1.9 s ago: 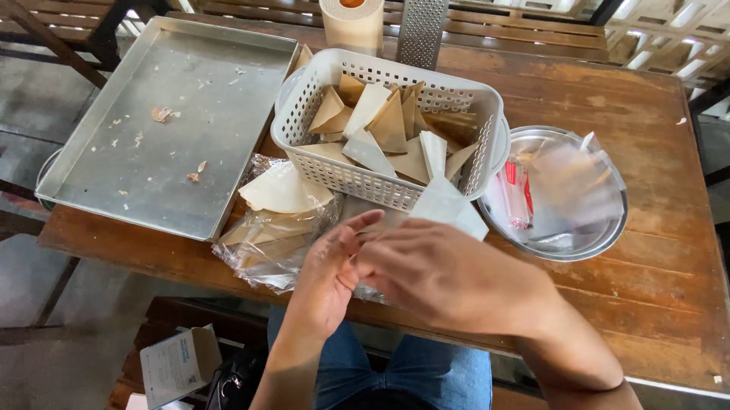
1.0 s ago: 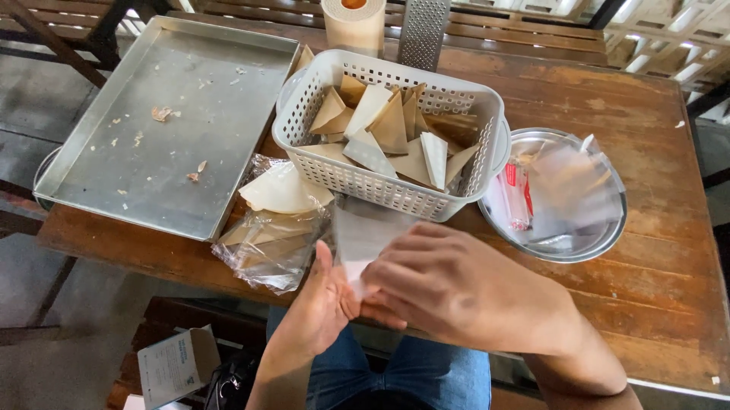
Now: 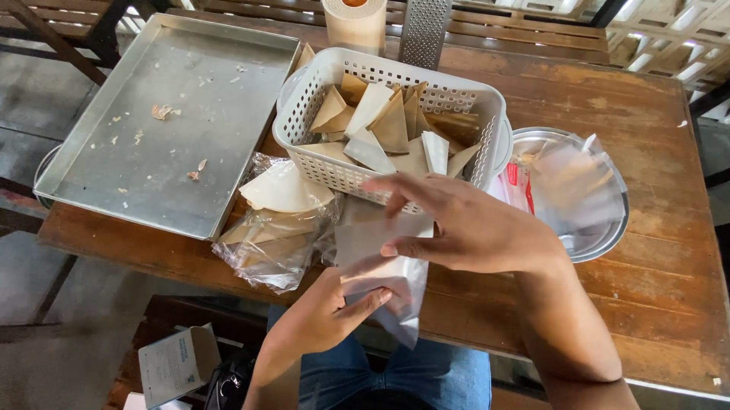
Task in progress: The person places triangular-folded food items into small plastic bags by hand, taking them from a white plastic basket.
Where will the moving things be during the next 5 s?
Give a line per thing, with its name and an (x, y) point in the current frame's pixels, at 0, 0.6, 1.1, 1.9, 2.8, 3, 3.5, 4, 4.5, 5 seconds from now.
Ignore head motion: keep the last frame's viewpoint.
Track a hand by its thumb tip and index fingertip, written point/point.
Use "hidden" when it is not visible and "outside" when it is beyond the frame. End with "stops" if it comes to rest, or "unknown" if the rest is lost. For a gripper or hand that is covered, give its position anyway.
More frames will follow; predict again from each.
small clear plastic bag: (386, 271) (383, 253) (377, 271) (379, 274) (379, 273) (380, 274) (379, 274) (377, 272) stops
tan folded triangle wrapper: hidden hidden hidden hidden hidden hidden (419, 163) (447, 109) (426, 160) (422, 164)
left hand: (392, 293)/(412, 283) (370, 252)/(384, 260) (375, 261)/(382, 254) (374, 267)/(382, 263) (372, 266)/(383, 265) (372, 265)/(382, 264) (374, 264)/(384, 263) (371, 263)/(381, 259) (368, 261)/(375, 257) (367, 260)/(374, 255)
right hand: (388, 254)/(364, 187) (396, 227)/(394, 226) (395, 228)/(398, 229) (429, 153)/(423, 142) (413, 164)/(415, 157) (410, 169)/(411, 165) (418, 153)/(416, 149) (460, 121)/(467, 93) (454, 154)/(459, 142) (444, 158)/(454, 153)

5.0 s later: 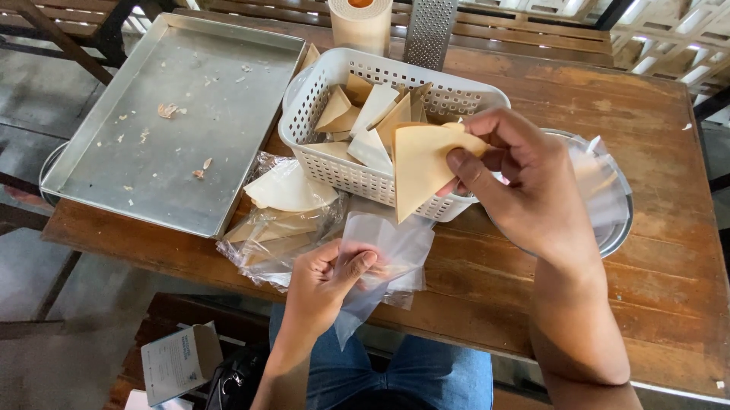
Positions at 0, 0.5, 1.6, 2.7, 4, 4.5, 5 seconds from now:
small clear plastic bag: (380, 268) (374, 272) (355, 269) (392, 217) (350, 276) (382, 243) (383, 238)
tan folded triangle wrapper: (429, 163) (372, 208) (355, 270) (388, 236) (358, 286) (384, 244) (386, 240)
left hand: (372, 258)/(379, 254) (366, 253)/(375, 250) (363, 253)/(366, 238) (372, 260)/(377, 250) (349, 281)/(350, 270) (386, 238)/(368, 226) (373, 234)/(352, 222)
right hand: (451, 158)/(460, 152) (398, 186)/(389, 185) (377, 256)/(363, 254) (427, 188)/(430, 163) (411, 171)/(409, 169) (417, 175)/(414, 168) (417, 193)/(408, 181)

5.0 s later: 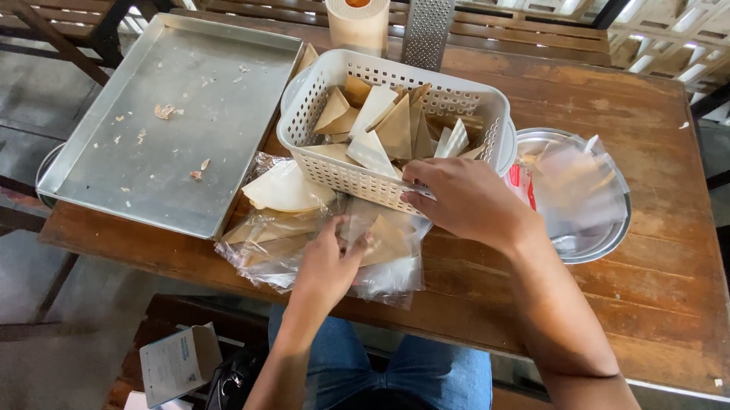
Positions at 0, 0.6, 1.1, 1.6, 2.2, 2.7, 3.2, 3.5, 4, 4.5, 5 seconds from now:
small clear plastic bag: (382, 241) (371, 228) stops
small clear plastic bag: hidden hidden hidden hidden (550, 190) (449, 236) (390, 262) (411, 270) (416, 270) (408, 265) (406, 264)
left hand: (372, 236)/(351, 224) (416, 268)/(404, 227) (420, 278)/(409, 228) (422, 275)/(409, 228) (424, 271)/(397, 218) (358, 235)/(415, 230) (371, 244)/(375, 234) (385, 276)/(400, 248) (382, 281)/(395, 240) (386, 266)/(394, 262) (388, 264)/(399, 267)
right hand: (416, 195)/(407, 182) (477, 173)/(470, 159) (502, 181)/(517, 192) (486, 198)/(506, 191) (557, 149)/(569, 177) (396, 299)/(394, 289) (395, 367)/(380, 347) (408, 258)/(388, 200) (429, 239)/(413, 239) (417, 225)/(414, 222) (398, 236)/(395, 228)

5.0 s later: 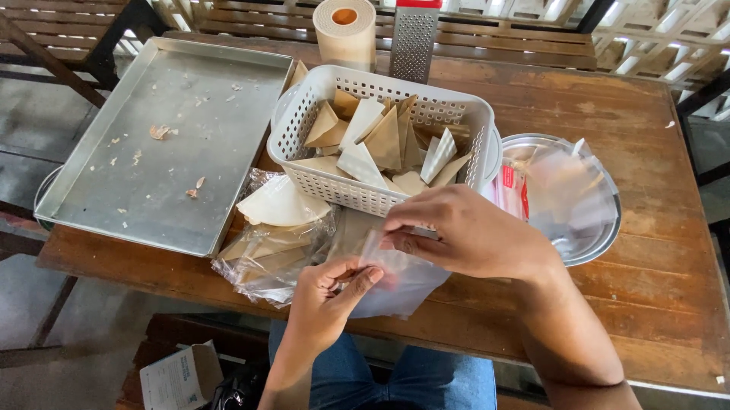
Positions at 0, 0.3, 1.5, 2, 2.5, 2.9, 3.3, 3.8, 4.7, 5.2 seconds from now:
small clear plastic bag: (397, 273) (397, 271) (403, 284) (395, 284) (395, 285) (400, 287) (383, 273) (378, 263) stops
tan folded triangle wrapper: hidden hidden hidden hidden hidden hidden (418, 110) (405, 168) (373, 215) (359, 226)
left hand: (379, 273)/(391, 276) (378, 277)/(382, 271) (379, 282)/(385, 289) (371, 279)/(378, 283) (371, 282)/(380, 284) (374, 282)/(384, 285) (360, 269)/(368, 266) (362, 263)/(366, 259) (374, 270)/(380, 265) (368, 265)/(373, 266)
right hand: (387, 246)/(384, 238) (390, 243)/(380, 235) (409, 166)/(408, 163) (392, 164)/(372, 124) (381, 175)/(376, 141) (400, 169)/(388, 152) (413, 120)/(427, 84) (419, 166)/(438, 185) (382, 211)/(381, 192) (377, 207)/(377, 198)

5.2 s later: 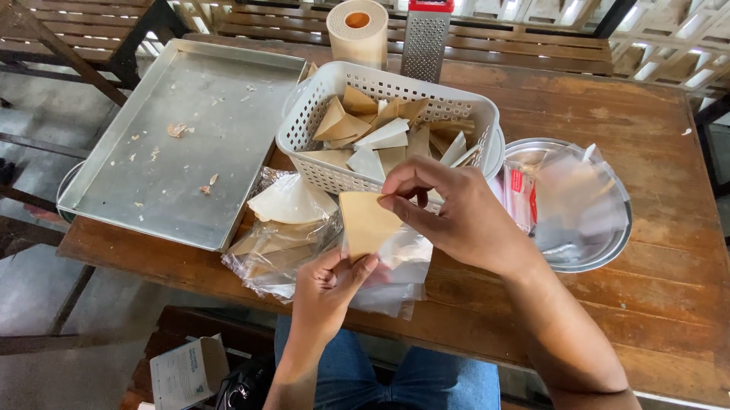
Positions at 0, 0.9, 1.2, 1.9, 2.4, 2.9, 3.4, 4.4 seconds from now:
small clear plastic bag: (388, 264) (373, 271) (373, 271) (371, 267) (367, 260) (384, 223) (386, 233) (382, 258)
tan folded triangle wrapper: (366, 222) (357, 266) (358, 267) (356, 271) (360, 268) (375, 253) (380, 256) (387, 290)
left hand: (374, 262)/(380, 264) (360, 257)/(366, 242) (361, 255)/(367, 244) (356, 253)/(363, 248) (356, 260)/(361, 252) (369, 264)/(365, 250) (391, 286)/(382, 256) (379, 276)/(379, 258)
right hand: (385, 205)/(385, 195) (366, 247)/(359, 240) (368, 257)/(360, 249) (370, 261)/(371, 260) (376, 247)/(364, 244) (396, 199)/(392, 192) (407, 202)/(401, 179) (401, 224)/(401, 223)

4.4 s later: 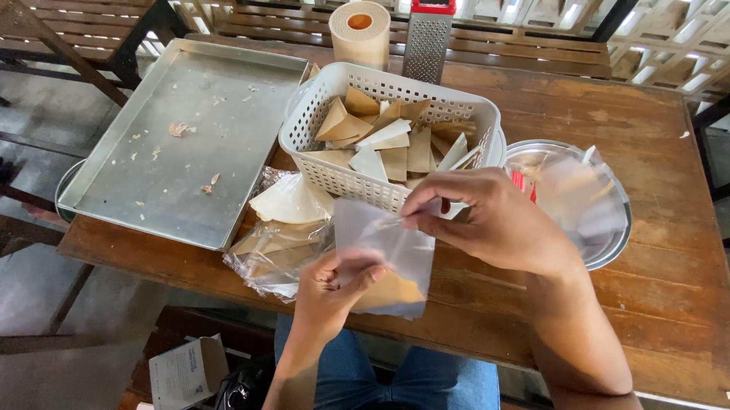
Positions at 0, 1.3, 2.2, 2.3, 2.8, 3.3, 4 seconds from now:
small clear plastic bag: (384, 257) (347, 291) (388, 251) stops
tan folded triangle wrapper: (390, 289) (343, 316) (387, 254) (386, 252) stops
left hand: (381, 275)/(381, 258) (348, 272)/(345, 267) (388, 227)/(376, 238) (390, 225)/(378, 236) (389, 236)/(372, 214) (394, 256)/(378, 228) (335, 226)/(327, 208)
right hand: (405, 224)/(405, 223) (406, 206)/(405, 174) (420, 194)/(418, 189) (418, 197)/(416, 194) (419, 208)/(407, 201) (498, 187)/(507, 192) (418, 195)/(422, 189)

